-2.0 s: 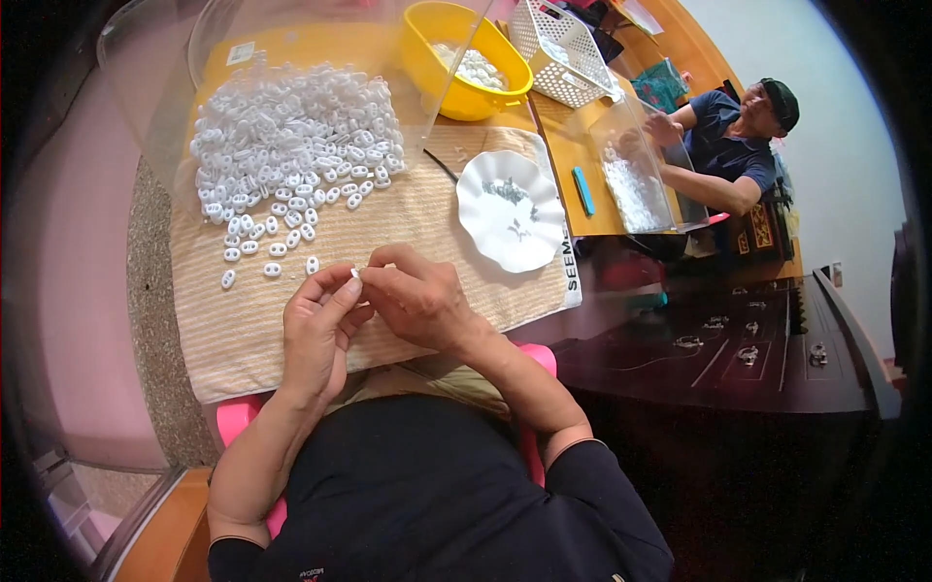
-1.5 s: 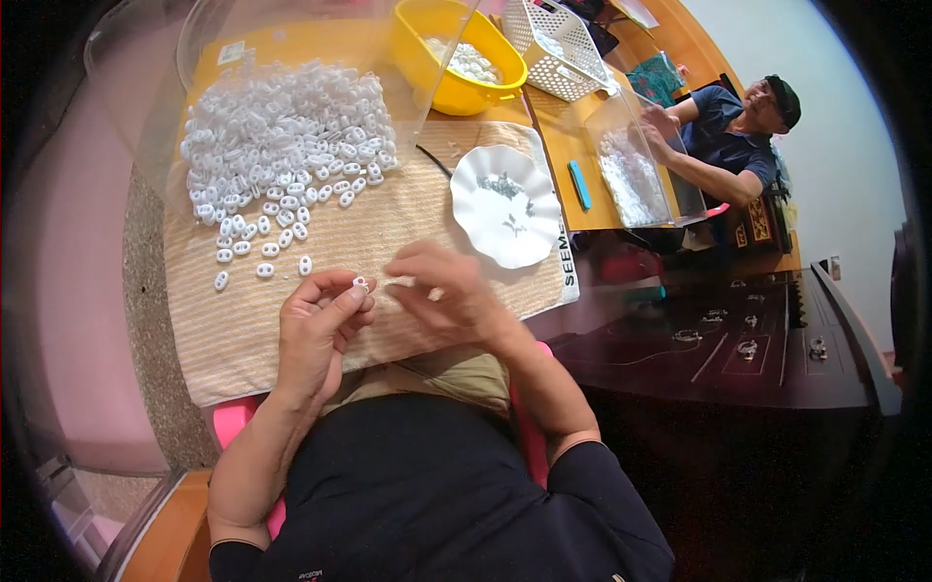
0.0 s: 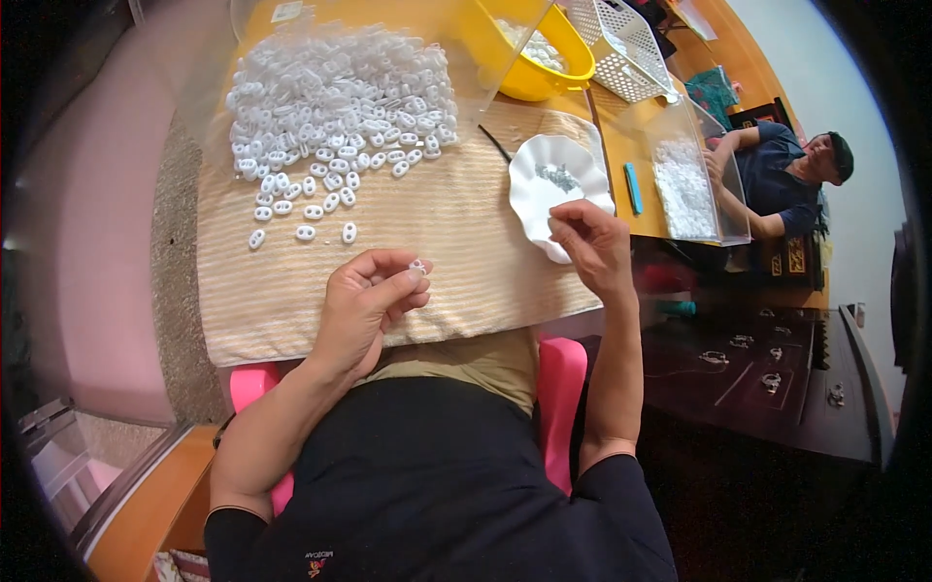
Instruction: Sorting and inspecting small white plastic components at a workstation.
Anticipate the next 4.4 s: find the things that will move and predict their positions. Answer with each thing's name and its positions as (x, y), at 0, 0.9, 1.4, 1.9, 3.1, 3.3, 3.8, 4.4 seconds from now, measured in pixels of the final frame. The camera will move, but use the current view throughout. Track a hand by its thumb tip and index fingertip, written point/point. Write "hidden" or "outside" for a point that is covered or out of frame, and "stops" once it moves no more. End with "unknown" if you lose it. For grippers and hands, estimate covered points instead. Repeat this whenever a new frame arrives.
tiny metal spring: (550, 215) (425, 265) (424, 265) (426, 269) hidden hidden (423, 266) hidden
right hand: (552, 223)/(550, 217) (434, 265)/(427, 267) (435, 265)/(427, 270) (433, 266)/(426, 268) (432, 272)/(429, 283) (432, 267)/(425, 277) (435, 268)/(425, 264) (439, 263)/(429, 257)

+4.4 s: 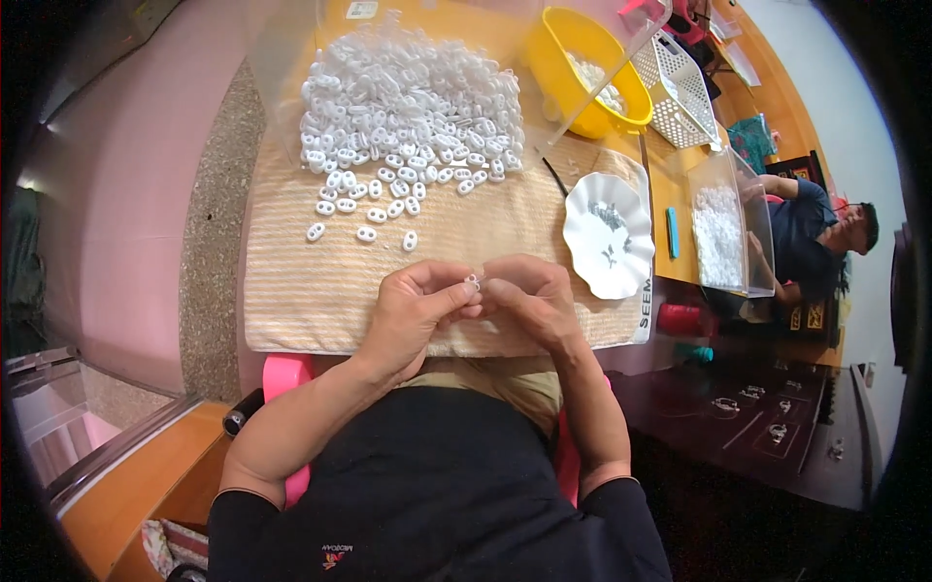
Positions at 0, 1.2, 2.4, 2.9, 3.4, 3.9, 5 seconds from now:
right hand: (494, 282)/(485, 274) (479, 200)/(478, 195) (467, 204)/(475, 191) (483, 218)/(484, 197) (509, 252)/(503, 240) (490, 276)/(484, 255) (489, 281)/(481, 262)

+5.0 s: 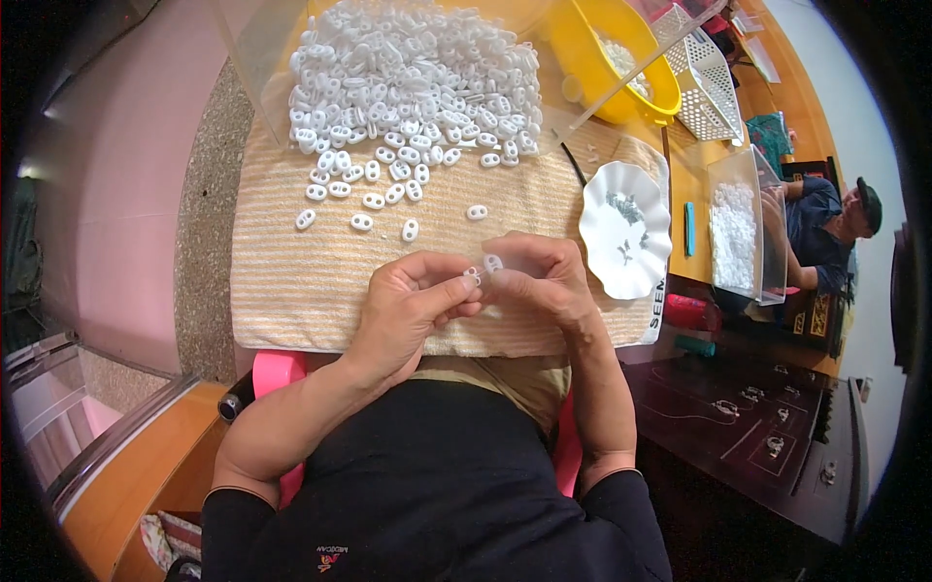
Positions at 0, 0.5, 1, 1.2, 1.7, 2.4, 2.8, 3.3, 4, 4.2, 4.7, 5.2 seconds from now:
small white plastic insert: (472, 275) (472, 275) (474, 276) (473, 277) (474, 274) (482, 279) (482, 289) (484, 293) (476, 282) (481, 287) stops
white oval two-hole plastic shell: (492, 263) (491, 266) (486, 272) (485, 274) (487, 275) (491, 277) (492, 289) (491, 295) (483, 284) (489, 287) (487, 298) (485, 294)
left hand: (468, 277)/(471, 269) (468, 277)/(471, 269) (468, 283)/(472, 271) (469, 284)/(473, 271) (469, 281)/(472, 269) (477, 287)/(473, 282) (480, 297)/(475, 295) (481, 298)/(477, 296) (470, 285)/(471, 286) (469, 280)/(475, 279) (469, 286)/(475, 286) (469, 285)/(472, 287)

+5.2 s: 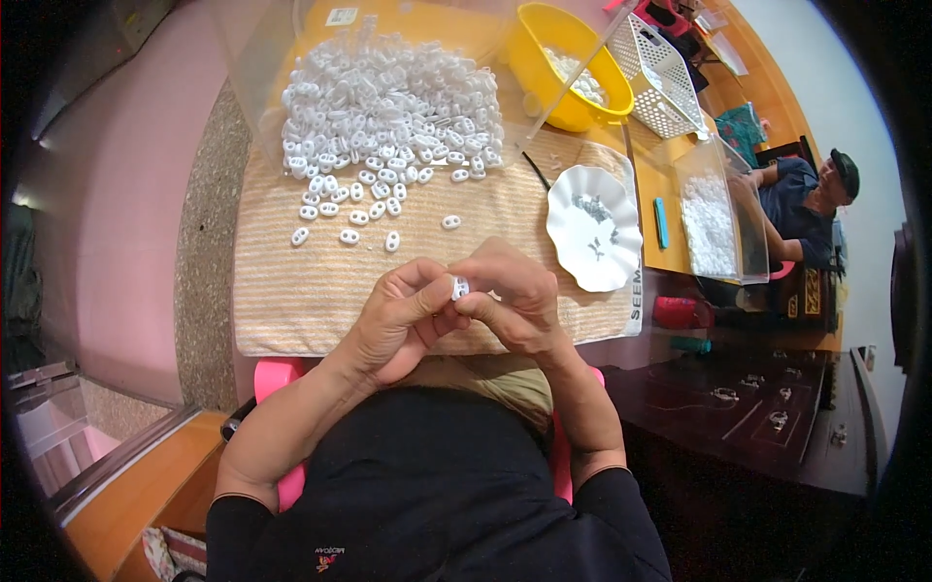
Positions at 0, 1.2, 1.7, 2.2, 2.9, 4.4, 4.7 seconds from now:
right hand: (457, 302)/(454, 275) (454, 294)/(452, 262) (566, 217)/(577, 196) (626, 87)/(635, 89) (483, 189)/(478, 176) (466, 179)/(468, 157) (464, 177)/(470, 155)

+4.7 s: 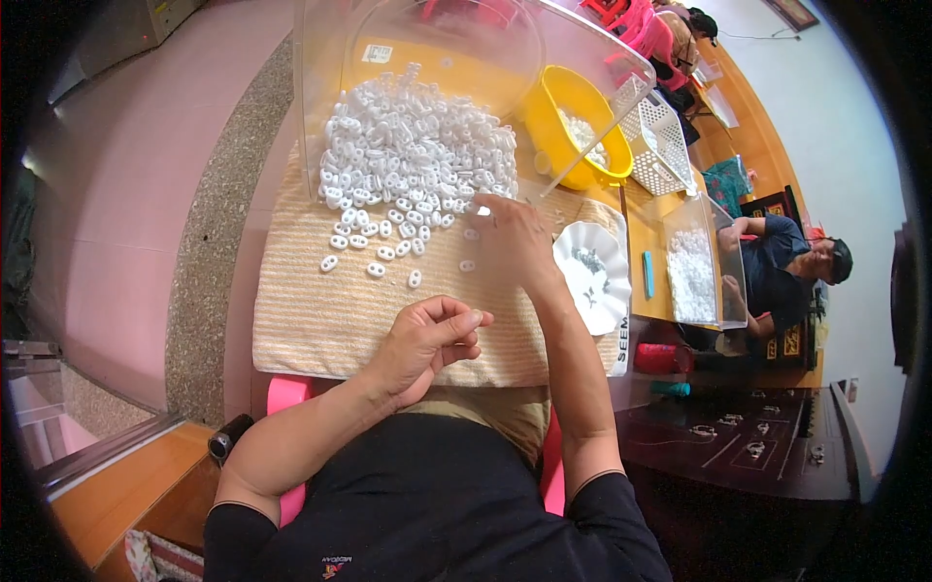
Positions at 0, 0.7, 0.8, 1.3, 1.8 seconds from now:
small white plastic insert: (484, 211) (481, 213) (483, 212) (478, 252) (471, 305)
right hand: (478, 224)/(484, 205) (482, 221)/(483, 209) (482, 220)/(483, 208) (493, 222)/(495, 218) (476, 312)/(473, 307)

